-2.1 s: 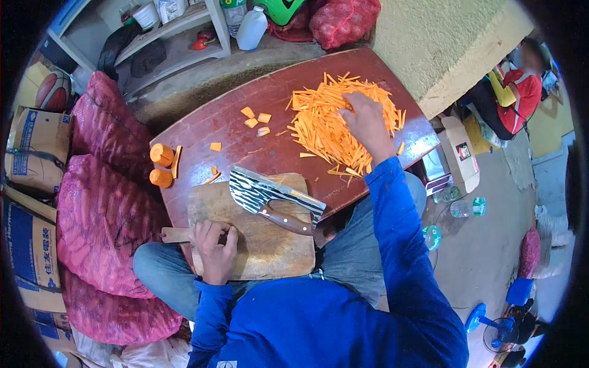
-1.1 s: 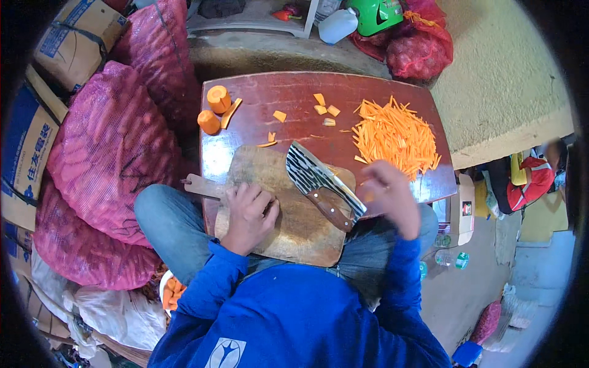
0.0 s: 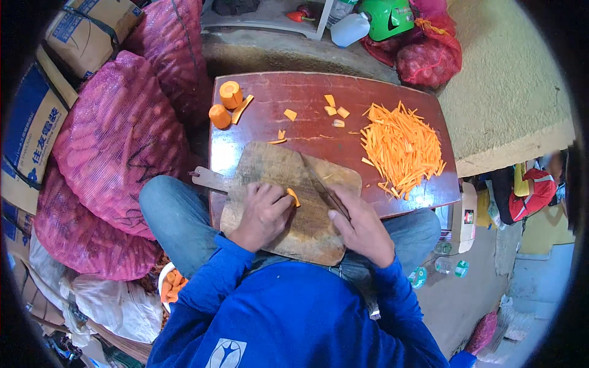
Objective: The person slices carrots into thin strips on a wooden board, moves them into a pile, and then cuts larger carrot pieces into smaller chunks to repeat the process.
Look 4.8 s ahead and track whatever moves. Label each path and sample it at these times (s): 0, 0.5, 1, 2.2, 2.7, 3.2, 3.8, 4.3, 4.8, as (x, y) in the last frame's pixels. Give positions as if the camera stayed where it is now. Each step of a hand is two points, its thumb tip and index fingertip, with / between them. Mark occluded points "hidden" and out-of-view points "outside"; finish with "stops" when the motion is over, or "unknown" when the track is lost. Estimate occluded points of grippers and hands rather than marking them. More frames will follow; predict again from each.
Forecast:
cleaver with patterned blade and wooden handle: (319, 185) (308, 211) (307, 209) (312, 209) (313, 209) (313, 202) (312, 207) stops
right hand: (333, 214)/(333, 185) (323, 242)/(321, 220) (317, 239)/(316, 216) (327, 236)/(323, 216) (327, 235)/(324, 214) (329, 229)/(326, 208) (327, 233)/(325, 215) (330, 236)/(327, 216) (332, 233)/(329, 213)

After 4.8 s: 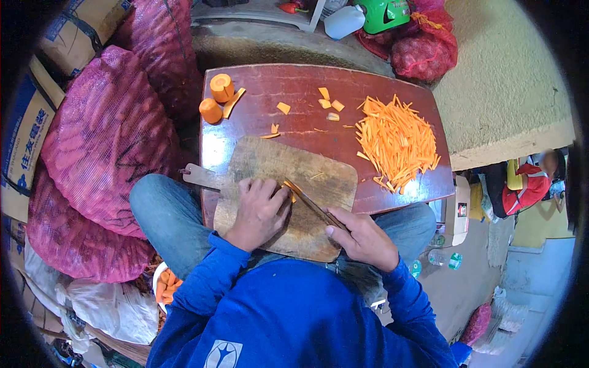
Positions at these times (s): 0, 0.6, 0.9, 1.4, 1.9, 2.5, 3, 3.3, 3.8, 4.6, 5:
cleaver with patterned blade and wooden handle: (311, 203) (314, 199) (311, 203) (310, 204) (313, 194) (309, 202) (303, 201) (319, 190) (304, 206) (295, 201) (305, 196)
right hand: (329, 230)/(326, 209) (329, 230)/(325, 210) (330, 230)/(326, 210) (331, 229)/(326, 208) (331, 219)/(326, 201) (328, 227)/(324, 208) (320, 228)/(317, 211) (332, 207)/(329, 209) (321, 235)/(320, 226) (309, 229)/(307, 211) (313, 222)/(313, 209)

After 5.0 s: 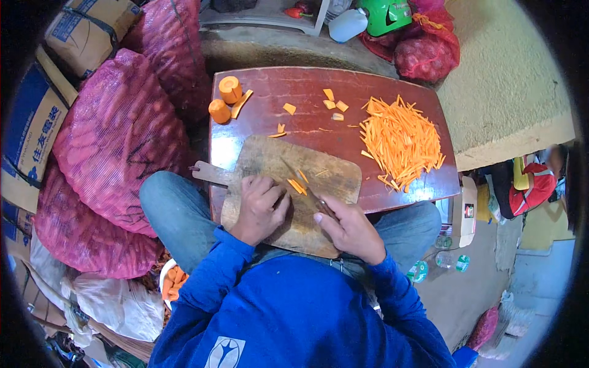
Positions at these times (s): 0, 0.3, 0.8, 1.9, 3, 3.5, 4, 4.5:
cleaver with patterned blade and wooden handle: (308, 191) (320, 189) (349, 180) (328, 188) stops
left hand: (285, 196)/(284, 193) (282, 194)/(279, 194) (282, 195)/(280, 193) (281, 193)/(279, 192) (282, 193)/(280, 192) (288, 185)/(280, 188) (291, 178)/(279, 185) (297, 177)/(286, 184)
right hand: (316, 217)/(317, 205) (330, 208)/(331, 209) (354, 194)/(360, 178) (330, 174)/(327, 168) (366, 164)/(360, 154) (343, 148)/(343, 138) (349, 155)/(347, 150) (358, 154)/(355, 150)

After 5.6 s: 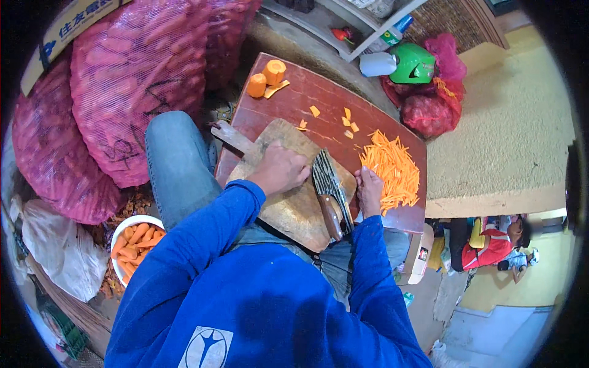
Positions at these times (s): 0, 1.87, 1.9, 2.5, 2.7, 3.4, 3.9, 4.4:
long carrot slice: (276, 89) (276, 89) (276, 89) (281, 119) (283, 131) (291, 174) (310, 176) (313, 172)
left hand: (306, 169)/(295, 171) (293, 135)/(289, 130) (291, 125)/(288, 119) (279, 94)/(281, 88) (280, 92)/(281, 88) (282, 167)/(285, 155) (297, 189)/(302, 179) (300, 192)/(309, 182)
right hand: (363, 166)/(356, 174) (352, 187)/(351, 186) (348, 192)/(348, 189) (309, 218)/(323, 196) (309, 217)/(321, 196) (326, 214)/(334, 192) (328, 214)/(333, 195) (326, 227)/(333, 203)

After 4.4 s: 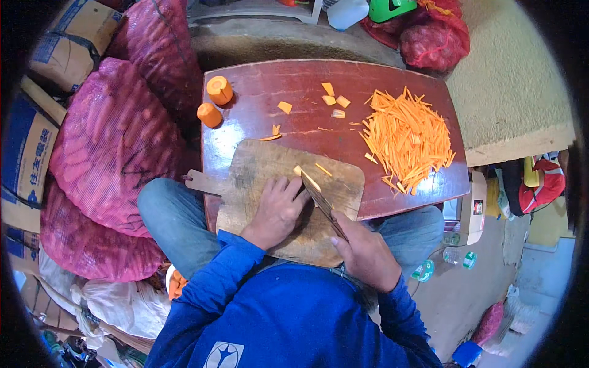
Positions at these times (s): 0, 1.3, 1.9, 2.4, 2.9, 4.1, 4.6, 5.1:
cleaver with patterned blade and wooden handle: (320, 200) (315, 195) (310, 182) (319, 198) (307, 182) (323, 192) (311, 185) (315, 188)
left hand: (301, 205)/(307, 190) (305, 206)/(307, 196) (303, 202)/(304, 193) (306, 203)/(308, 196) (306, 203)/(309, 192) (305, 204)/(310, 191) (303, 199)/(306, 188) (306, 174)/(307, 168)
right hand: (333, 242)/(336, 211) (327, 227)/(326, 204) (322, 211)/(318, 188) (331, 233)/(332, 206) (317, 215)/(317, 192) (332, 220)/(331, 200) (321, 216)/(321, 198) (321, 207)/(323, 193)

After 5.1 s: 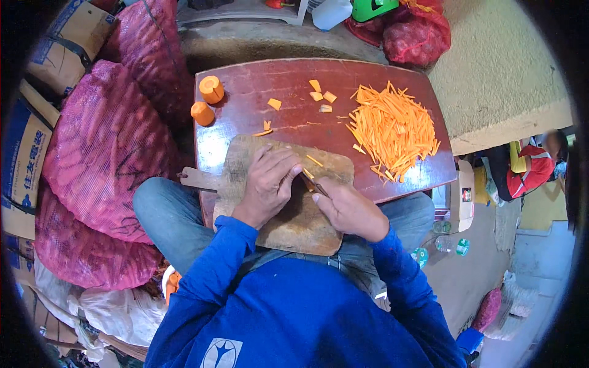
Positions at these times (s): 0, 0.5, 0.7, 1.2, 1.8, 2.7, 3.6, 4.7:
cleaver with patterned blade and wooden handle: (306, 181) (308, 173) (308, 175) (304, 177) (308, 173) (313, 177) (315, 178) (322, 182)
left hand: (298, 166)/(298, 161) (299, 190)/(300, 173) (299, 200)/(304, 181) (296, 204)/(307, 186) (298, 199)/(308, 183) (299, 200)/(308, 186) (299, 201)/(309, 185) (304, 195)/(304, 188)
right hand: (314, 198)/(314, 185) (321, 201)/(319, 191) (319, 202)/(317, 189) (315, 199)/(317, 194) (322, 191)/(323, 195) (327, 200)/(328, 194) (326, 204)/(326, 198) (332, 188)/(333, 199)

